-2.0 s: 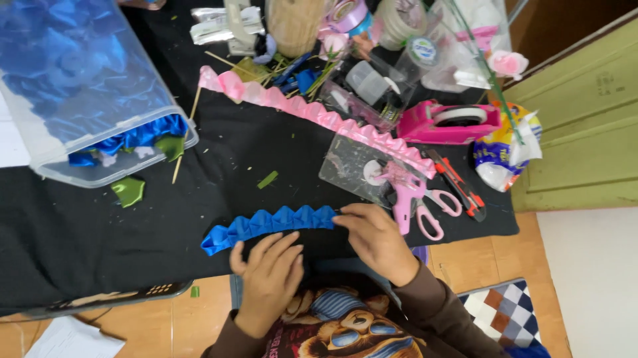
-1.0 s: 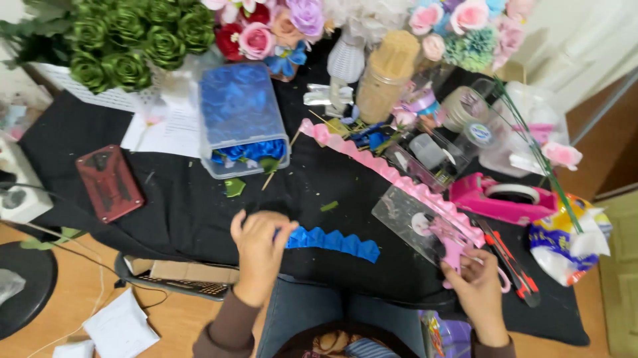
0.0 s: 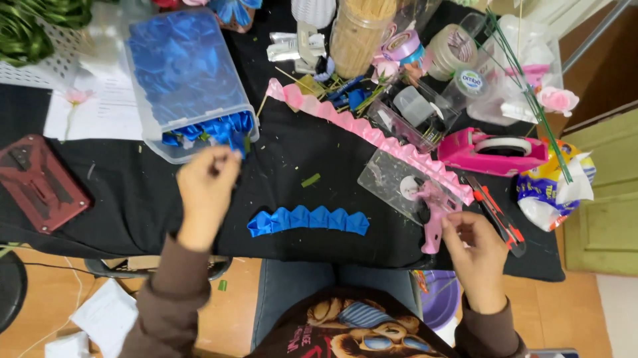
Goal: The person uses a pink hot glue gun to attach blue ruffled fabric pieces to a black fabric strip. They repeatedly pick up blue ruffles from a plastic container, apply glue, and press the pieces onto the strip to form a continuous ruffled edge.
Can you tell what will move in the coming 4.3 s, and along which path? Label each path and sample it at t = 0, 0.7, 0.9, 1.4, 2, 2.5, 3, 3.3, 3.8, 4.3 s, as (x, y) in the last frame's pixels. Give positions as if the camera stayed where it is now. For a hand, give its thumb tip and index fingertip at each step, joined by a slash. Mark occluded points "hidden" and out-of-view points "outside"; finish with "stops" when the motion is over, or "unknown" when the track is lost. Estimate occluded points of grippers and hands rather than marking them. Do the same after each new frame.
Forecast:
pink hot glue gun: (436, 206) (436, 206) (436, 206) (436, 206) (436, 206) (436, 206) (437, 209) (439, 208) (458, 201) (466, 206)
blue ruffled ribbon strip: (308, 219) (308, 219) (308, 219) (308, 219) (308, 219) (308, 219) (299, 218) (297, 215) (289, 218) (285, 217)
blue satin petal: (235, 149) (363, 228) (366, 232) (380, 227) (386, 235) (387, 239) stops
left hand: (236, 156)/(233, 156) (359, 242)/(350, 225) (362, 238)/(362, 210) (366, 231)/(362, 198) (374, 236)/(373, 199) (349, 240)/(354, 235) (353, 250)/(352, 230) (324, 244)/(331, 233) (277, 236)/(286, 218) (328, 245)/(341, 242)
right hand: (445, 221)/(451, 217) (377, 233)/(376, 227) (376, 245)/(372, 244) (424, 212)/(408, 188) (394, 247)/(387, 235) (388, 240)/(386, 222) (427, 227)/(439, 234) (428, 227)/(441, 225) (444, 224)/(439, 221) (450, 227)/(450, 255)

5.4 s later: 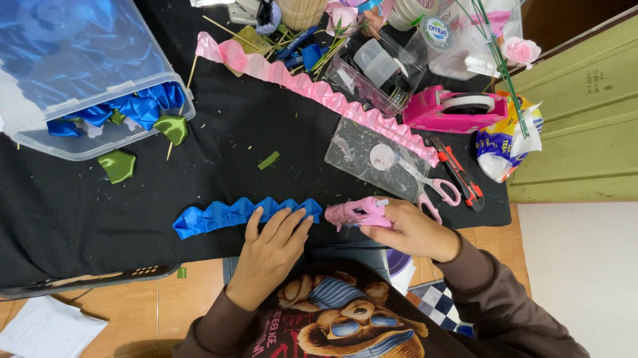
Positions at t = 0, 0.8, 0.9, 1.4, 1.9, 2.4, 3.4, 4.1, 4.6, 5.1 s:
pink hot glue gun: (359, 213) (355, 215) (355, 215) (355, 214) (356, 211) (356, 209) (417, 168) (407, 176) stops
right hand: (364, 229)/(384, 230) (362, 232)/(361, 226) (362, 231)/(367, 228) (361, 231)/(365, 227) (362, 225)/(375, 225) (361, 224)/(363, 219) (410, 181)/(414, 171) (407, 192)/(417, 197) (355, 224)/(365, 203) (354, 225)/(358, 219)

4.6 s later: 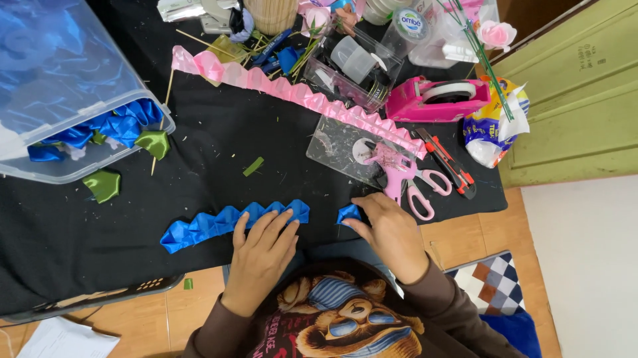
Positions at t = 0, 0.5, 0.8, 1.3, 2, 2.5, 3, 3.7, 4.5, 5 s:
blue satin petal: (349, 214) (344, 219) (327, 220) (318, 214) stops
right hand: (346, 222)/(355, 201) (344, 224)/(347, 218) (328, 219)/(327, 208) (314, 215)/(318, 203) (313, 213)/(313, 199) (314, 224)/(307, 211) (315, 221)/(310, 207) (334, 220)/(314, 215) (326, 228)/(311, 221) (328, 229)/(312, 223)

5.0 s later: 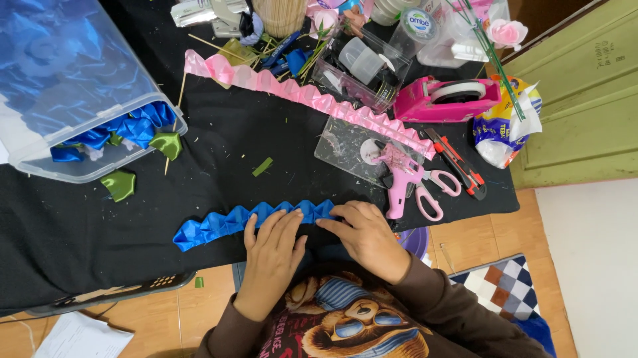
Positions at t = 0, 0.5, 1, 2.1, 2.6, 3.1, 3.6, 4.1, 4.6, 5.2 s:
pink hot glue gun: (403, 171) (403, 171) (403, 171) (401, 167) (420, 158) (418, 164) (410, 165) (408, 166) (407, 164) (411, 157)
blue ruffled ribbon strip: (249, 217) (249, 218) (249, 216) (240, 202) stops
blue satin petal: (324, 210) (323, 208) (323, 209) (309, 191) stops
left hand: (303, 238)/(303, 216) (303, 237)/(304, 223) (304, 237)/(304, 223) (256, 213)/(256, 216) (262, 215)/(265, 209) (288, 218)/(291, 212) (292, 214)/(294, 205) (290, 211)/(291, 205) (288, 211)/(288, 205) (168, 123)/(157, 119)
right hand: (335, 227)/(319, 220) (336, 218)/(318, 215) (336, 222)/(319, 221) (395, 192)/(415, 184) (414, 183)/(434, 170) (400, 190)/(448, 155) (393, 192)/(441, 156) (392, 191)/(441, 155) (392, 190)/(440, 153) (393, 184)/(414, 152)

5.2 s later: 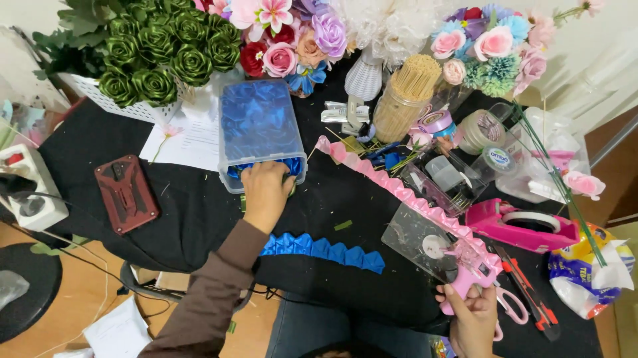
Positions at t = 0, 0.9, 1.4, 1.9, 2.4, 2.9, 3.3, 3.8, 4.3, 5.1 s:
pink hot glue gun: (472, 267) (482, 289) (495, 300) (484, 295) (466, 285) (457, 284) (455, 280) (427, 275) (425, 273) (414, 274)
blue satin petal: hidden (379, 292) (417, 284) (410, 283) stops
left hand: (292, 178)/(287, 174) (389, 292)/(372, 302) (423, 305)/(427, 292) (340, 290)/(340, 278) (323, 276)/(310, 255) (311, 271)/(295, 252) (344, 288)/(340, 272) (364, 292)/(363, 282) (352, 286)/(351, 279) (364, 278)/(371, 268)
right hand: (449, 287)/(476, 264) (473, 297)/(452, 288) (489, 308)/(471, 291) (469, 310)/(454, 296) (453, 302)/(441, 287) (445, 298)/(432, 290) (444, 293)/(430, 304) (423, 294)/(417, 304) (421, 290)/(422, 304) (417, 288)/(427, 293)

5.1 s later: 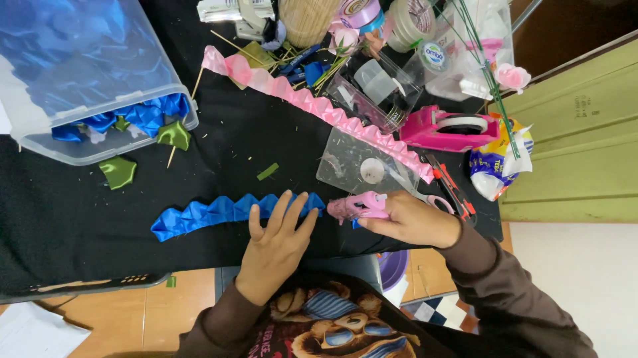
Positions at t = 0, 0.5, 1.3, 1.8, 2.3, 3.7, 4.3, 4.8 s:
pink hot glue gun: (360, 207) (356, 209) (356, 206) (356, 201) (351, 207) (398, 184) stops
right hand: (365, 222)/(375, 223) (363, 222)/(375, 223) (359, 220)/(372, 221) (361, 214)/(374, 217) (357, 221)/(369, 214) (401, 198)/(435, 163) (366, 223)/(367, 203) (360, 230)/(355, 218)

